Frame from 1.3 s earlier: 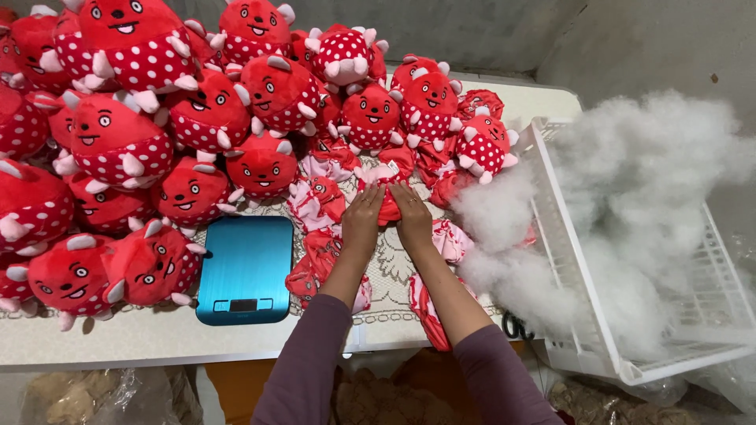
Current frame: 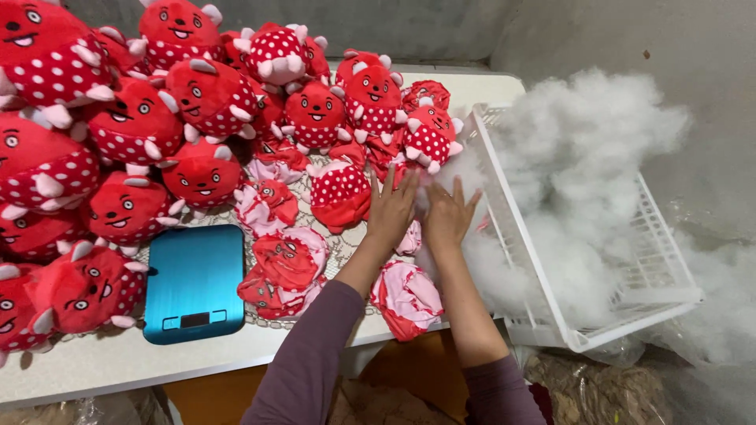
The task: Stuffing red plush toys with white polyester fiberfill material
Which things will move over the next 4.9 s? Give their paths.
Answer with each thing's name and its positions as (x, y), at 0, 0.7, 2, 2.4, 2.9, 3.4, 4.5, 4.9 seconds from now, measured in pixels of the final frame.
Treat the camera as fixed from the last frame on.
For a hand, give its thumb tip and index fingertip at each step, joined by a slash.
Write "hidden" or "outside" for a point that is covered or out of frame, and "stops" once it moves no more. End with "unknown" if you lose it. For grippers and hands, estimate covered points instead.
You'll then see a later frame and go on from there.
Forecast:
small tuft of white fiberfill: hidden hidden hidden hidden (367, 192) (345, 196) (352, 208) (352, 208)
left hand: (413, 204)/(419, 170) (412, 196)/(424, 169) (411, 189)/(412, 177) (396, 191)/(393, 186) (364, 199)/(360, 181) (345, 220)/(337, 182) (337, 212)/(331, 181) (335, 204)/(332, 185)
right hand: (430, 205)/(425, 186) (420, 193)/(420, 183) (419, 187)/(420, 183) (440, 188)/(437, 184) (363, 200)/(362, 166) (353, 200)/(339, 189) (353, 211)/(344, 210) (346, 211)/(346, 210)

